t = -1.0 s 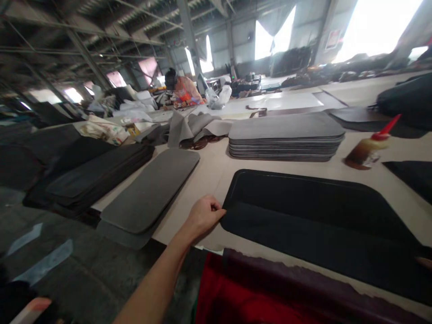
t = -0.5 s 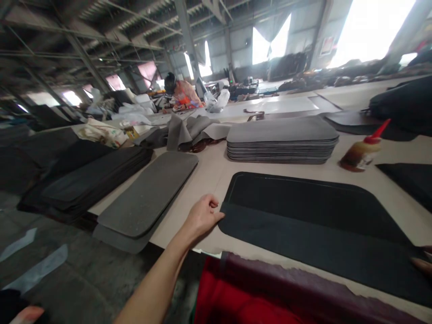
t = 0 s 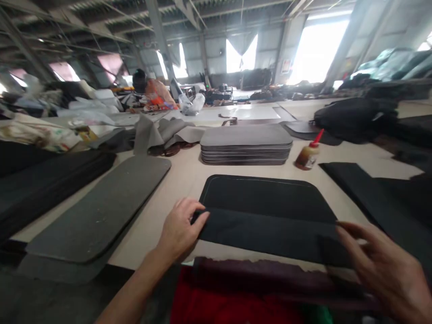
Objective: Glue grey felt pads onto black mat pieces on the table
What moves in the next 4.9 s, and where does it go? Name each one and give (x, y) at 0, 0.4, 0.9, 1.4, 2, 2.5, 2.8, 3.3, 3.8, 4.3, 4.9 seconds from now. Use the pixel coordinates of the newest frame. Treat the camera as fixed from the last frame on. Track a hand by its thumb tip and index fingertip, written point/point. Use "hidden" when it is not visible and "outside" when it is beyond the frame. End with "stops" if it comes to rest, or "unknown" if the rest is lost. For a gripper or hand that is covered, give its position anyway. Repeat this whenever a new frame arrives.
glue bottle with red nozzle: (308, 155) (308, 155) (308, 155) (308, 155) (297, 167) (285, 181) (275, 192) (238, 215) (221, 219) (219, 217) (217, 214)
left hand: (208, 215)/(207, 213) (243, 269)/(246, 226) (221, 259)/(223, 220) (204, 249)/(212, 220) (200, 232)/(206, 221) (199, 231)/(202, 222) (200, 232)/(203, 214) (203, 239)/(195, 200) (203, 238)/(196, 202) (203, 238)/(198, 204) (203, 238)/(199, 205)

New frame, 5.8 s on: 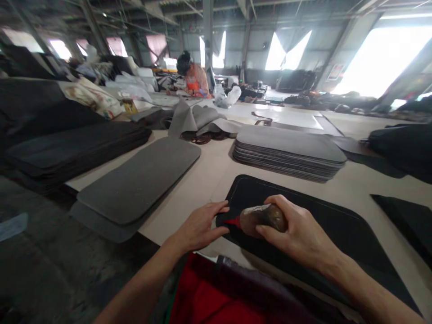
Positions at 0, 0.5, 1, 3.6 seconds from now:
glue bottle with red nozzle: (259, 220) (261, 221) (262, 219) outside
right hand: (263, 225)/(264, 211) (265, 224)/(266, 212) (268, 223)/(268, 211) outside

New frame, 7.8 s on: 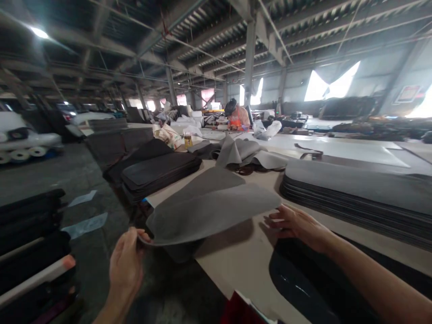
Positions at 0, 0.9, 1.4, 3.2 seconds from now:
grey felt pad: (213, 212) (215, 238) (341, 273) (370, 304)
right hand: (273, 205)/(271, 210) (265, 200)/(266, 202) outside outside

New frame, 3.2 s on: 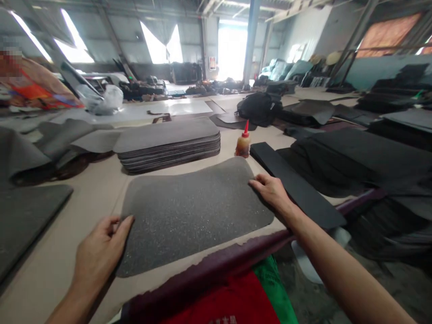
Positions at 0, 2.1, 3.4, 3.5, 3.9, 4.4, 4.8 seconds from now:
grey felt pad: (192, 214) (205, 213) (196, 217) (196, 217) (196, 217) (196, 217) (205, 238)
left hand: (129, 219)/(123, 222) (162, 217)/(159, 208) (187, 193)/(185, 182) (200, 193)/(198, 181) (195, 197)/(192, 184) (152, 265)/(155, 229) outside/(150, 261)

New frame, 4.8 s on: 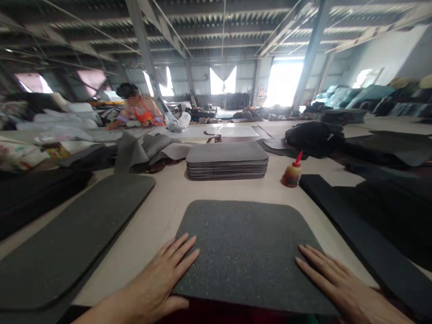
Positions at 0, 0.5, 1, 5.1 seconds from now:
black mat piece with strip: hidden (243, 246) (229, 113) hidden
grey felt pad: (250, 252) (240, 217) (227, 82) (229, 151)
left hand: (184, 307)/(200, 253) (158, 238)/(182, 225) (170, 103)/(172, 107) (218, 226)/(233, 224)

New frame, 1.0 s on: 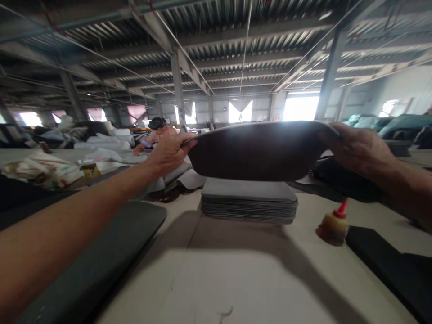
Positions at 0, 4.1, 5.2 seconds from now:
grey felt pad: (255, 124) (252, 192) (252, 192)
plain black mat piece: hidden outside (278, 316)
left hand: (195, 143)/(196, 145) (240, 313)/(259, 305) (210, 275)/(205, 260)
right hand: (319, 133)/(317, 135) outside outside/(349, 310)

